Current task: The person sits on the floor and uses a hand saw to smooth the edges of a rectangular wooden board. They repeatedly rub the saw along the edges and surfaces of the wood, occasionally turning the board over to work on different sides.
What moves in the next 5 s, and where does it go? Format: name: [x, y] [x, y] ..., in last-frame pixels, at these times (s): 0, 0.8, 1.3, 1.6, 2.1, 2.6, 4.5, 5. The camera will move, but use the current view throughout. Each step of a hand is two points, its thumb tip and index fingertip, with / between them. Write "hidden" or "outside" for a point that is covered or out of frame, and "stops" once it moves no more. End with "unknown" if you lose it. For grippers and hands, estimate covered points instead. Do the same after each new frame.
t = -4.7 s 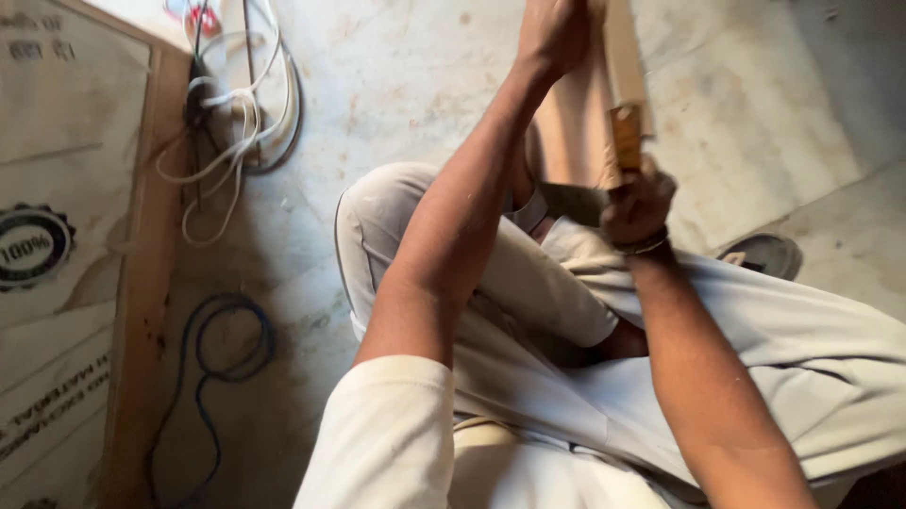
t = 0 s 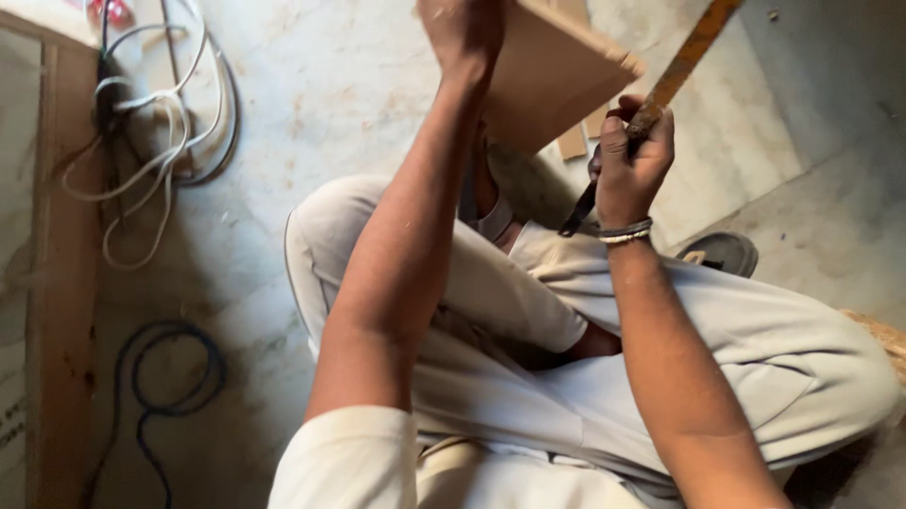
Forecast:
rectangular plywood board: hidden [783, 165] [821, 222] [757, 135] [630, 123] [642, 103] hidden hidden
orange and black hacksaw blade: [662, 96] outside outside outside [834, 64] [782, 109] [564, 79] [545, 65]
pair of narrow wooden strips: [578, 134] [578, 134] [578, 134] [578, 134] [578, 134] [578, 134] [568, 59] [556, 43]
right hand: [612, 117]/[623, 108] outside outside [902, 120]/[882, 89] [780, 79]/[760, 50] [753, 83]/[740, 69] [558, 128]/[582, 113] [540, 128]/[563, 108]

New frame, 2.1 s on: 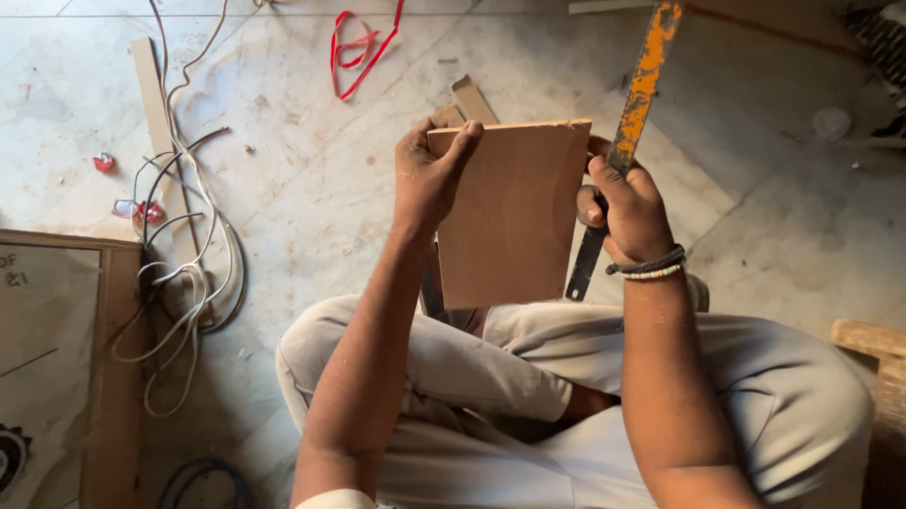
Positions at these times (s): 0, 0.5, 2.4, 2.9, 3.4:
rectangular plywood board: [510, 212] [523, 196] hidden hidden [379, 157]
orange and black hacksaw blade: [626, 144] [627, 175] [492, 189] [472, 183] [463, 194]
pair of narrow wooden strips: [467, 106] [467, 106] [477, 174] [464, 167] [448, 178]
left hand: [476, 129]/[467, 139] [515, 171]/[499, 145] unknown
right hand: [596, 161]/[579, 147] [598, 164]/[587, 157] [498, 225]/[514, 209] [483, 228]/[496, 209] [474, 229]/[483, 211]

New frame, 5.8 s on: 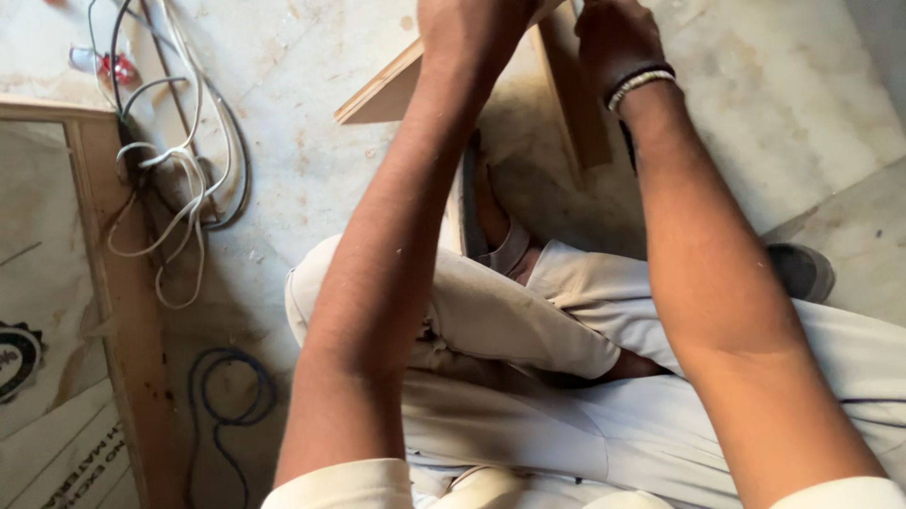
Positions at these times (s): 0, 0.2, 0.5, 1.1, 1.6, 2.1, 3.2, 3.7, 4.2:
rectangular plywood board: hidden hidden [501, 25] [502, 18] [488, 47] [451, 54] [484, 68] [489, 66] [499, 71]
orange and black hacksaw blade: [602, 71] [617, 58] [630, 1] [643, 31] [638, 37] [662, 46] [662, 46] [665, 56] [635, 53]
pair of narrow wooden strips: [569, 99] [569, 99] [569, 99] [569, 99] [569, 99] [569, 99] [588, 98] [603, 110] [603, 110]
right hand: [590, 35]/[592, 33] [576, 30]/[578, 27] [550, 32]/[553, 32] [626, 59]/[630, 56] [623, 66]/[621, 44] [631, 86]/[680, 38] [600, 87]/[639, 71] [660, 75]/[662, 69] [630, 91]/[627, 88]

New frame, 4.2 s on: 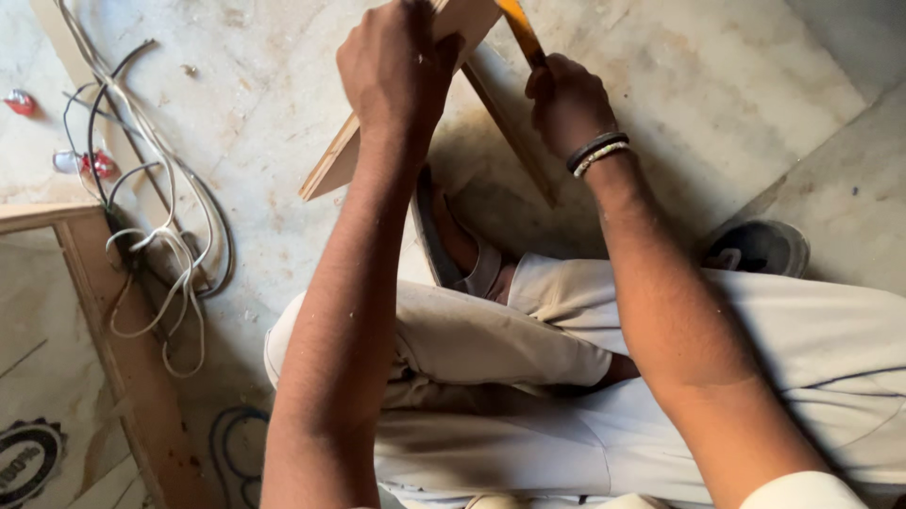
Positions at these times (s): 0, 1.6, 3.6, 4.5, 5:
orange and black hacksaw blade: [535, 57] [529, 53] [536, 87] [534, 61] [521, 49]
pair of narrow wooden strips: [498, 116] [498, 116] [481, 109] [482, 134] [482, 134]
left hand: [452, 29]/[430, 9] [465, 41]/[453, 36] unknown
right hand: [540, 92]/[536, 90] [538, 80]/[537, 76] [506, 126]/[533, 111] [542, 84]/[537, 82] [528, 64]/[526, 69]

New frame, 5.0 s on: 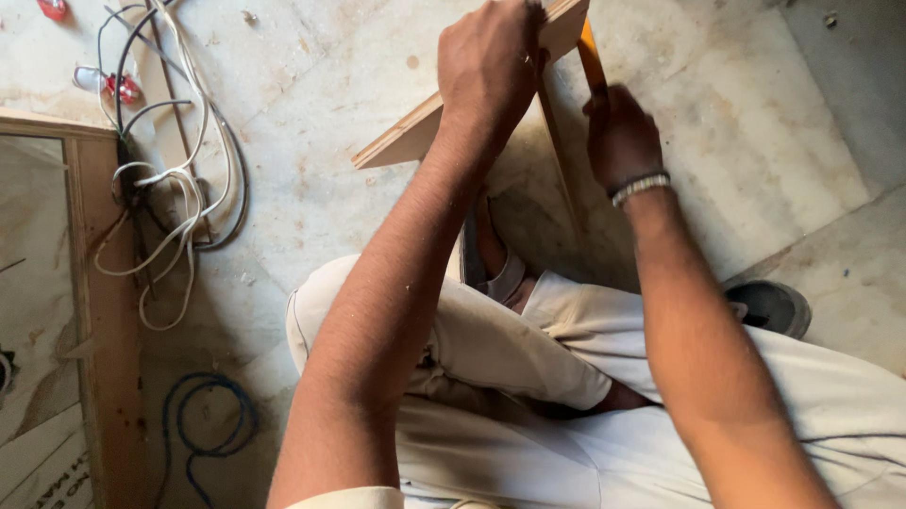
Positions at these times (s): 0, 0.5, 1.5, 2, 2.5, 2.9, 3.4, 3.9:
rectangular plywood board: [467, 92] [461, 89] [489, 83] [498, 88] [513, 105] [488, 95] [490, 100] [482, 111]
orange and black hacksaw blade: [596, 82] [595, 74] [616, 67] [615, 44] [622, 45] [676, 108] [699, 130] [703, 146]
pair of narrow wooden strips: [555, 141] [555, 141] [555, 141] [555, 141] [555, 141] [555, 141] [555, 141] [627, 139]
left hand: [538, 31]/[529, 22] [532, 33]/[527, 9] [544, 33]/[555, 29] [550, 33]/[554, 37] [583, 70]/[578, 61] [550, 39]/[557, 38] [564, 46]/[564, 40] [568, 62]/[554, 64]
right hand: [600, 98]/[594, 102] [596, 102]/[597, 106] [610, 103]/[609, 111] [609, 91]/[614, 86] [607, 105]/[613, 101] [663, 142]/[668, 132] [671, 168]/[713, 137] [606, 200]/[629, 172]

